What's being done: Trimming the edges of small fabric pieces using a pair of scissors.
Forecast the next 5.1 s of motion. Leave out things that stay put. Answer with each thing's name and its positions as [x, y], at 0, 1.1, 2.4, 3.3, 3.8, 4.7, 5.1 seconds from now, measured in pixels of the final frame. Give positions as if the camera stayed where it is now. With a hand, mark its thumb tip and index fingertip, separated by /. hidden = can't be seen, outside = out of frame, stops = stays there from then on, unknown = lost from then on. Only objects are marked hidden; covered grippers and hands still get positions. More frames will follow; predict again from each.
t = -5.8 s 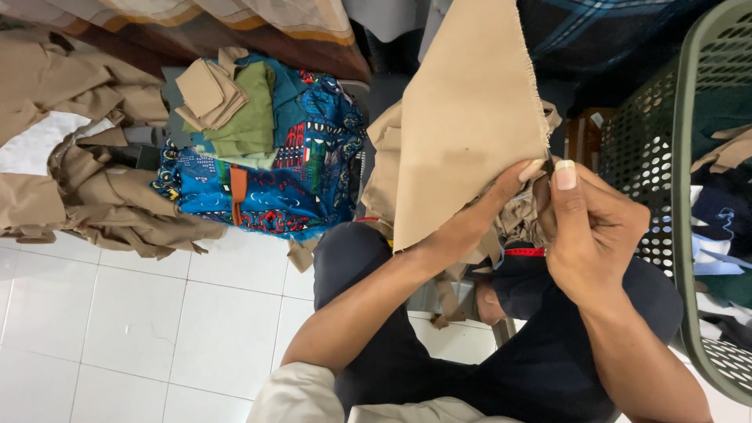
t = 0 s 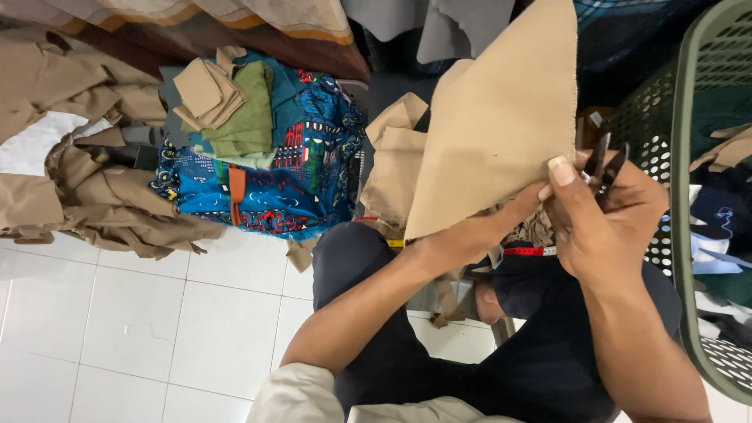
tan fabric piece: [502, 121] [471, 121] [466, 119] [475, 122] [477, 122] stops
small black thread snips: [603, 176] [549, 195] [545, 189] [596, 167] [604, 171] [551, 187] [552, 185]
left hand: [551, 195]/[552, 158] [521, 174]/[514, 129] [510, 165]/[508, 120] [530, 170]/[530, 128] [526, 165]/[526, 129] [525, 163]/[530, 135] [530, 170]/[527, 132]
right hand: [558, 162]/[554, 168] [567, 177]/[525, 173] [560, 176]/[545, 223] [563, 167]/[552, 175] [567, 163]/[557, 182] [565, 173]/[562, 233] [566, 172]/[552, 231]

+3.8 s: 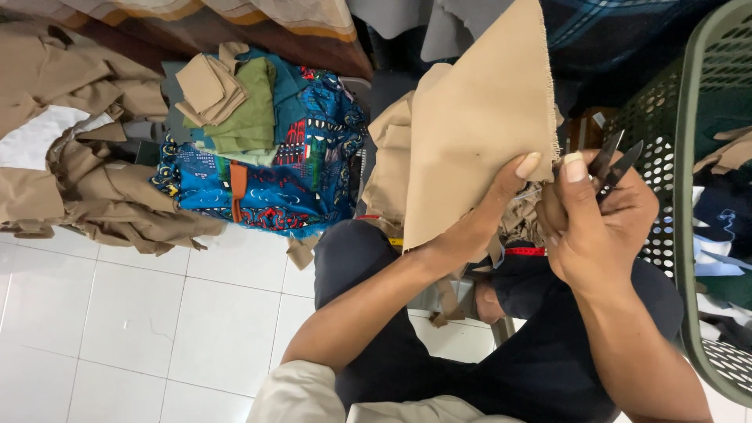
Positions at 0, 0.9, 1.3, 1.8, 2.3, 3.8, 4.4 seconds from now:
small black thread snips: [611, 172] [557, 187] stops
left hand: [533, 165]/[532, 128] [532, 163]/[537, 135] [536, 170]/[533, 131] [538, 169]/[541, 141] [533, 164]/[535, 136] [533, 166]/[538, 144] [536, 168]/[538, 148]
right hand: [573, 163]/[563, 182] [572, 173]/[567, 233] [572, 172]/[557, 232] [569, 168]/[547, 221] [573, 174]/[571, 236] [569, 172]/[563, 238] [568, 170]/[546, 229]

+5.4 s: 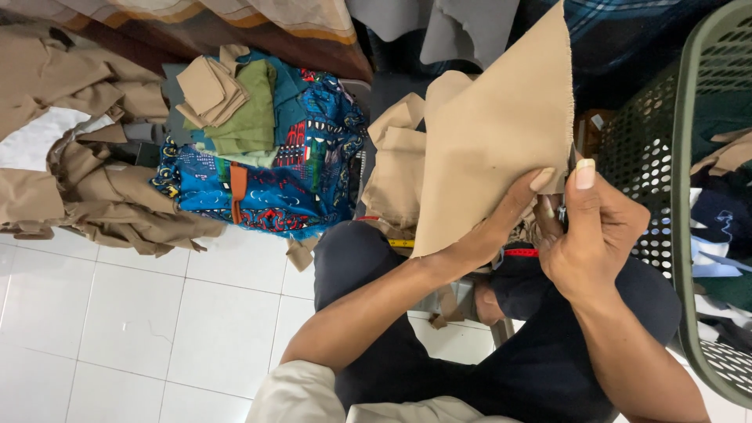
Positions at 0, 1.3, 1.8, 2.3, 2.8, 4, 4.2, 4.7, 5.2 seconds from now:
tan fabric piece: [499, 132] [498, 130] [499, 131] [498, 129] [480, 124] [474, 125] stops
small black thread snips: [569, 183] [568, 184] [569, 185] [569, 187] [553, 189] [551, 190] [543, 187] stops
left hand: [542, 188]/[546, 157] [539, 199]/[547, 157] [535, 197]/[550, 163] [542, 185]/[548, 153] [529, 167]/[528, 135] [525, 166]/[522, 132] [523, 169]/[515, 131] [521, 167]/[521, 137] [521, 163]/[523, 139]
right hand: [583, 168]/[537, 189] [583, 171]/[560, 224] [584, 173]/[538, 191] [584, 172]/[565, 220] [566, 173]/[563, 234] [564, 174]/[563, 235] [555, 173]/[547, 234] [553, 172]/[539, 230] [554, 173]/[539, 232]

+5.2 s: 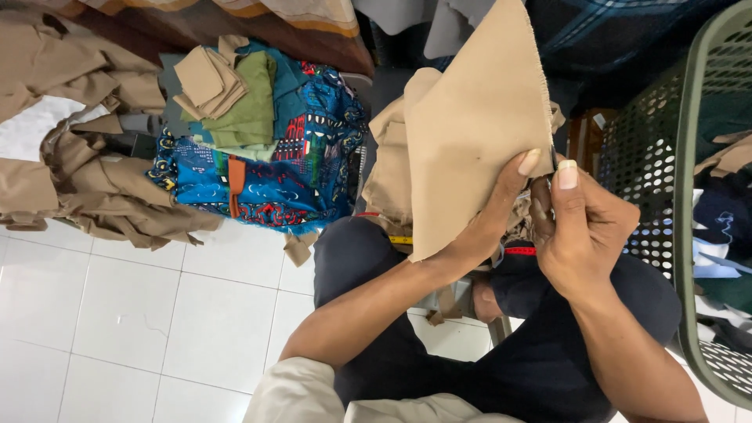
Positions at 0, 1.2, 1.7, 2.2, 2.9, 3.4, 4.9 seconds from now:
left hand: [532, 161]/[532, 137] [538, 169]/[533, 133] [537, 168]/[532, 128] [545, 178]/[536, 137] [536, 171]/[531, 130] [533, 166]/[534, 132] [544, 180]/[542, 143]
right hand: [565, 172]/[547, 232] [571, 171]/[555, 231] [572, 171]/[556, 232] [571, 171]/[558, 232] [574, 173]/[564, 230] [570, 171]/[556, 236] [573, 170]/[567, 233]

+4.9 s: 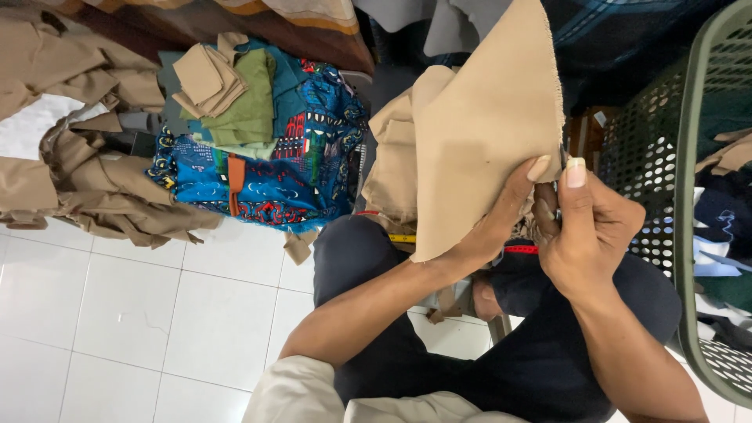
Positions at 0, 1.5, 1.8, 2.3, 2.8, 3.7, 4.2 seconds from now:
tan fabric piece: [490, 123] [493, 123] [492, 123] [481, 118] [470, 117] [490, 115] [477, 109]
small black thread snips: [560, 182] [563, 181] [563, 182] [563, 184] [550, 187] [606, 186] [560, 191]
left hand: [545, 179]/[542, 141] [546, 180]/[547, 143] [544, 175]/[546, 144] [535, 159]/[535, 130] [524, 157]/[519, 124] [551, 176]/[536, 161] [470, 157]/[525, 135]
right hand: [573, 168]/[567, 232] [576, 169]/[566, 230] [576, 171]/[565, 233] [578, 171]/[578, 230] [566, 175]/[572, 234] [563, 162]/[543, 179] [585, 180]/[542, 198]

